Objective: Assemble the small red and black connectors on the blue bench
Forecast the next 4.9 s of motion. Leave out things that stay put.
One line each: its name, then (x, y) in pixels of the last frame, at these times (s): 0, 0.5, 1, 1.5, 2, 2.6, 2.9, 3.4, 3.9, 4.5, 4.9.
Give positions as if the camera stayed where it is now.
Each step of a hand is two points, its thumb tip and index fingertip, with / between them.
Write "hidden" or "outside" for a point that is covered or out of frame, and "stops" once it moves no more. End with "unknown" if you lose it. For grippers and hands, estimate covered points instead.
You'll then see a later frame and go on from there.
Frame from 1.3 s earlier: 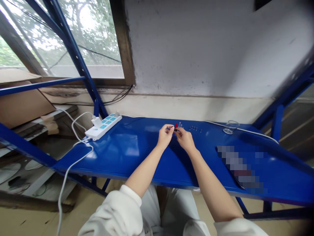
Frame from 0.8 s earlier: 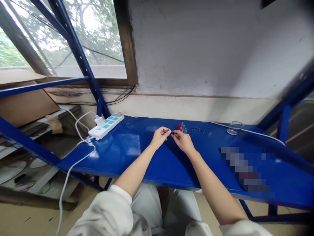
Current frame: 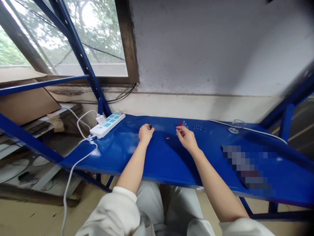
small black connector: hidden hidden hidden hidden hidden hidden hidden (167, 131) (173, 131) (175, 133) (175, 134)
left hand: (153, 128)/(152, 129) (151, 131)/(150, 131) (154, 131)/(149, 129) (181, 139)/(183, 135) (181, 134)/(181, 133) (176, 141)/(174, 140) (177, 141)/(177, 137) (172, 133)/(167, 132) (170, 129)/(166, 130) (175, 136)/(177, 127) (175, 135)/(175, 132)
right hand: (177, 131)/(176, 128) (190, 133)/(190, 133) (185, 137)/(189, 136) (185, 136)/(187, 135) (185, 135)/(186, 135) (185, 136)/(186, 137) (185, 137)/(185, 137) (180, 137)/(181, 138) (177, 138)/(178, 138) (178, 138)/(180, 138) (177, 137)/(177, 136)

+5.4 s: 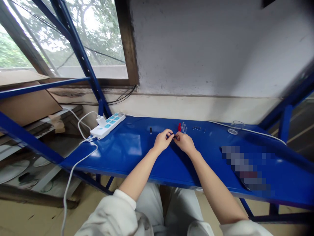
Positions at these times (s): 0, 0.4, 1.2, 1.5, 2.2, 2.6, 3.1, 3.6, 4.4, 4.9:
small black connector: (174, 136) (168, 134) (155, 131) stops
small red connector: hidden hidden hidden (179, 130) (179, 128) (176, 130) (176, 131) (178, 132) (176, 134) (173, 134)
left hand: (173, 136)/(173, 134) (146, 123)/(150, 126) (141, 126)/(144, 127) (141, 125)/(145, 127) (179, 133)/(182, 128) (174, 131)/(175, 131) (173, 131)/(175, 130) (176, 136)/(180, 129) (175, 134)/(176, 133) (153, 124)/(155, 126)
right hand: (175, 138)/(175, 138) (167, 137)/(168, 138) (155, 135)/(156, 134) (157, 135)/(157, 132) (185, 135)/(187, 134) (184, 134)/(185, 134) (179, 136)/(179, 137) (179, 135)/(180, 137) (177, 135)/(177, 136) (172, 137)/(173, 138)

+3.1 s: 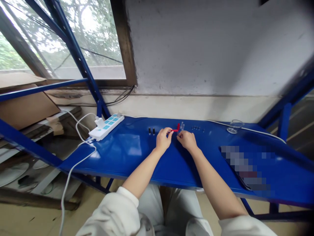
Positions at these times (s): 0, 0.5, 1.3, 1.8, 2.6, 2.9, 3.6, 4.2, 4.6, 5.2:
small red connector: (175, 131) (177, 133) (175, 135) (172, 134) (159, 131) stops
left hand: (172, 132)/(174, 130) (175, 136)/(179, 129) (174, 135)/(175, 133) (152, 125)/(154, 126) (147, 126)/(149, 127) (152, 126)/(154, 128) (177, 131)/(180, 126) (177, 130)/(179, 130) (175, 135)/(175, 134) (171, 130)/(170, 129)
right hand: (179, 136)/(179, 138) (178, 135)/(179, 137) (177, 136)/(176, 136) (172, 137)/(172, 138) (158, 135)/(159, 135) (166, 134)/(167, 133) (184, 134)/(184, 133) (181, 135)/(180, 132) (180, 135)/(179, 131) (177, 135)/(176, 134)

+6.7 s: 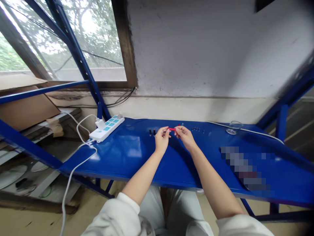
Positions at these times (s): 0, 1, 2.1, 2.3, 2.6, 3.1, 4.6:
small red connector: (172, 129) (171, 132) (164, 133) stops
small red connector: (179, 127) (179, 127) (179, 127) (179, 127) (179, 127) (179, 127) (172, 132)
left hand: (170, 130)/(169, 127) (169, 130)/(168, 126) (165, 131)/(165, 129) (177, 140)/(179, 139) (176, 141)/(179, 142) (176, 138)/(179, 129) (172, 133)/(171, 133)
right hand: (177, 128)/(176, 129) (170, 136)/(172, 136) (175, 132)/(177, 135) (183, 132)/(186, 131) (177, 131)/(182, 129) (177, 130)/(178, 130) (176, 135)/(174, 134)

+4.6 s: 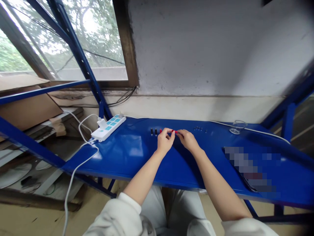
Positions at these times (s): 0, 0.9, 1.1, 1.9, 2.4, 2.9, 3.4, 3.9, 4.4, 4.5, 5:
left hand: (174, 133)/(173, 132) (161, 126)/(163, 129) (165, 127)/(166, 130) (177, 139)/(175, 144) (176, 139)/(174, 143) (173, 140)/(172, 144) (172, 137)/(172, 142) (172, 133)/(174, 130) (173, 133)/(175, 132) stops
right hand: (178, 134)/(175, 133) (170, 136)/(172, 137) (171, 136)/(172, 136) (178, 139)/(175, 138) (177, 139)/(175, 137) (175, 138)/(174, 137) (173, 136)/(172, 136) (178, 132)/(175, 127) (181, 129)/(178, 135) (181, 129)/(180, 136) (181, 127)/(178, 131)

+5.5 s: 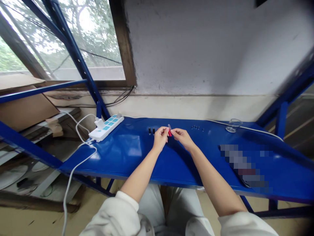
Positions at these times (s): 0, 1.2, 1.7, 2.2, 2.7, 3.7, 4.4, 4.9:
small red connector: (170, 133) (178, 123) stops
small clear plastic sleeve: (169, 127) hidden hidden hidden (181, 123) stops
small clear plastic sleeve: hidden hidden hidden hidden hidden (174, 130) (171, 126) (167, 127)
left hand: (168, 128)/(170, 130) (175, 140)/(176, 142) (175, 140)/(176, 142) (168, 136)/(165, 126) (167, 137)/(163, 126) (166, 127)/(167, 134) stops
right hand: (172, 131)/(170, 134) (178, 125)/(179, 127) (179, 127)/(179, 127) (179, 128)/(179, 127) (178, 132)/(178, 131) (176, 128)/(175, 133) (175, 129)/(173, 128) (170, 133)/(168, 133)

